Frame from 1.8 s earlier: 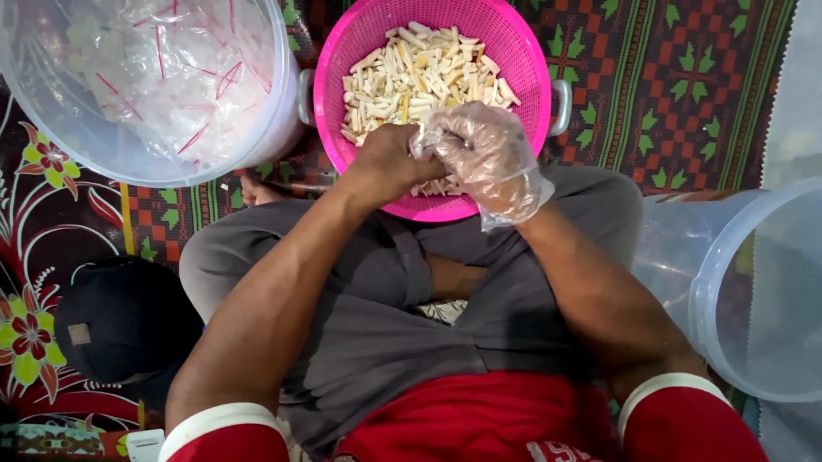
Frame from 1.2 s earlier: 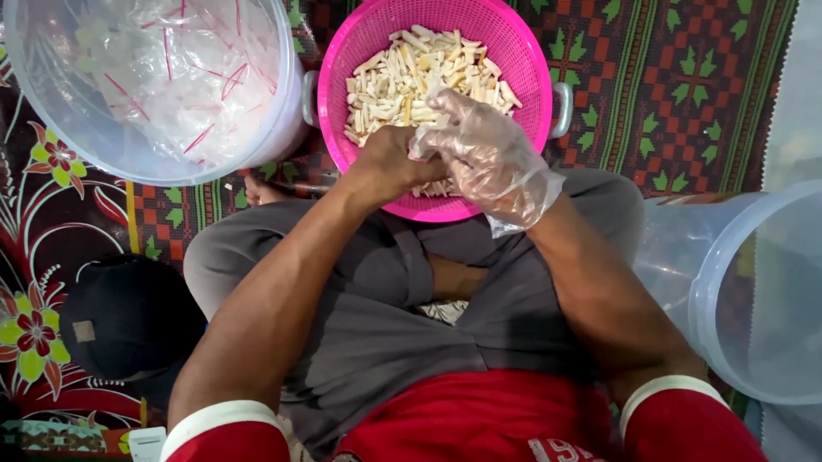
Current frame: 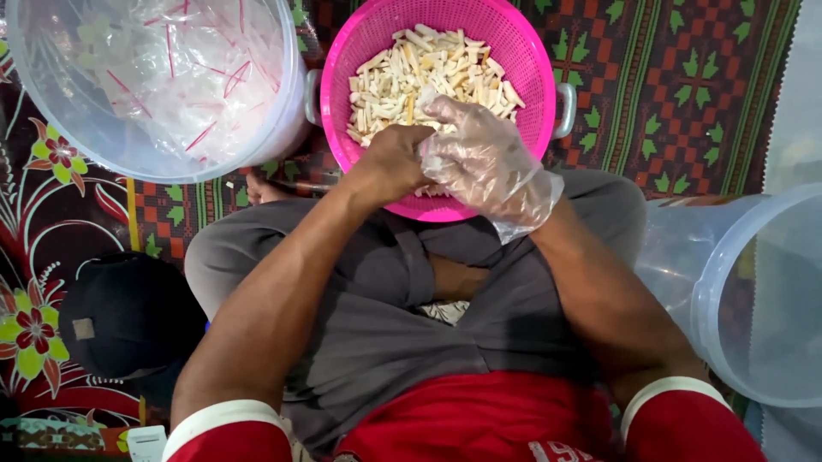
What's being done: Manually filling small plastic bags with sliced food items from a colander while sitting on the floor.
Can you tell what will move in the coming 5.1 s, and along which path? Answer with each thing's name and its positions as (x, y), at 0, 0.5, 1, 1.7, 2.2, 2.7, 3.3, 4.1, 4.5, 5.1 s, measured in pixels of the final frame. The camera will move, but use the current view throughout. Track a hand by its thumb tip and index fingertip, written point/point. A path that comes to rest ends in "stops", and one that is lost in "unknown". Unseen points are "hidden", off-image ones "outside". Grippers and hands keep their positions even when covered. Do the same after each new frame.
small clear zip bag: (428, 151) (414, 125) (407, 125) (411, 135) (410, 131) (414, 138) (420, 142) (409, 124) stops
handful of pale food sticks: hidden hidden hidden (445, 131) (460, 124) (447, 128) (427, 133) hidden hidden hidden
left hand: (450, 179)/(443, 164) (441, 142)/(426, 118) (432, 141)/(422, 131) (426, 142)/(417, 130) (425, 146)/(416, 134) (429, 151)/(414, 139) (430, 164)/(419, 146) (432, 143)/(423, 143) stops
right hand: (426, 160)/(430, 164) (473, 128)/(476, 134) (439, 146)/(440, 126) (448, 135)/(444, 117) (459, 130)/(452, 113) (456, 135)/(447, 129) (436, 151)/(428, 143) (468, 133)/(469, 136) (440, 151)/(441, 148) (438, 144)/(436, 152)

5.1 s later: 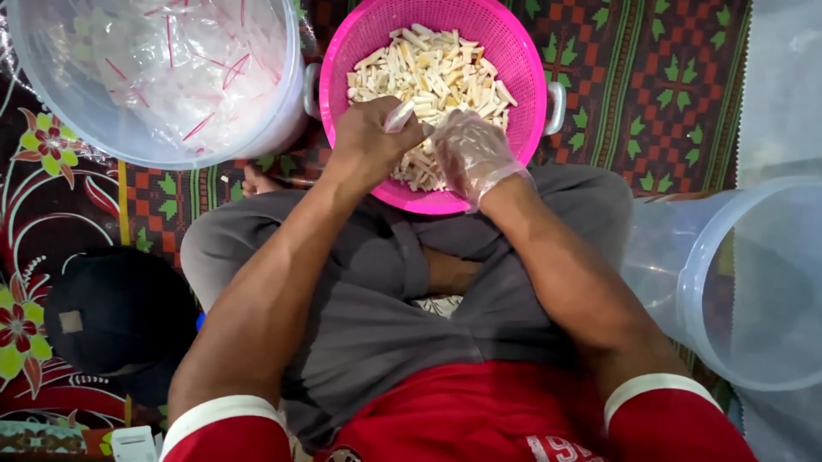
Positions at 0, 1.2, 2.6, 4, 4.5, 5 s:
small clear zip bag: (398, 117) (410, 137) (411, 143) stops
handful of pale food sticks: hidden (429, 128) (416, 141) hidden hidden hidden
left hand: (422, 134)/(413, 135) (426, 160)/(415, 148) (425, 170)/(413, 158) (441, 172)/(429, 162) (438, 176)/(432, 162) (444, 180)/(434, 166)
right hand: (431, 141)/(429, 149) (485, 149)/(471, 115) (428, 150)/(424, 141) (440, 134)/(418, 135) (433, 131)/(418, 148) (429, 139)/(421, 154)

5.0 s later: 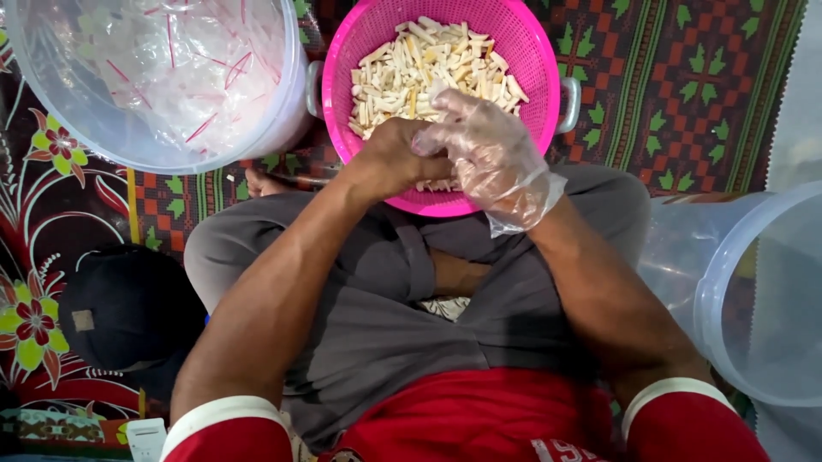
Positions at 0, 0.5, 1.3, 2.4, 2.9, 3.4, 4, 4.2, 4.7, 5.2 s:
small clear zip bag: (425, 141) (429, 141) (438, 140) (442, 154) (426, 139) (414, 129) (414, 128) (418, 132) stops
handful of pale food sticks: hidden hidden hidden hidden hidden hidden hidden (472, 116) (441, 128) (438, 130)
left hand: (454, 179)/(444, 164) (450, 179)/(447, 166) (452, 193)/(448, 175) (460, 195)/(462, 172) (456, 167)/(441, 162) (435, 148)/(420, 141) (434, 149)/(421, 141) (436, 152)/(421, 144) (433, 156)/(420, 146) (429, 154)/(412, 149)
right hand: (439, 137)/(430, 152) (455, 140)/(449, 103) (470, 115)/(463, 111) (442, 146)/(447, 113) (484, 93)/(482, 92) (450, 175)/(466, 158) (477, 144)/(477, 141) (483, 125)/(482, 126) (455, 139)/(450, 120) (455, 137)/(450, 119)

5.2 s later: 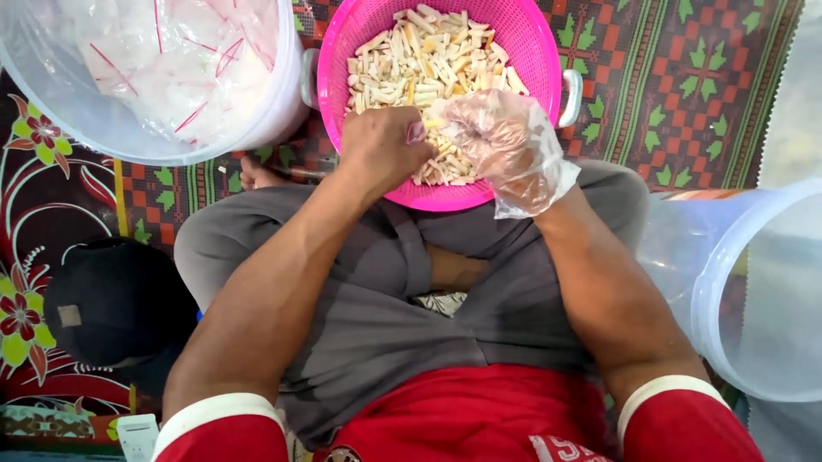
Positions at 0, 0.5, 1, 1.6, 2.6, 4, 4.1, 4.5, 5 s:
left hand: (425, 149)/(408, 144) (425, 159)/(417, 142) (430, 157)/(416, 141) (421, 144)/(412, 139) (423, 147)/(405, 138) (420, 156)/(408, 145) (423, 156)/(410, 144) (439, 157)/(427, 143) (448, 152)/(433, 154)
right hand: (451, 131)/(446, 113) (442, 134)/(434, 146) (452, 136)/(424, 135) (480, 127)/(487, 133) (480, 121)/(453, 100) (440, 133)/(429, 134) (438, 137)/(428, 140) (451, 130)/(444, 107) (464, 111)/(445, 92)

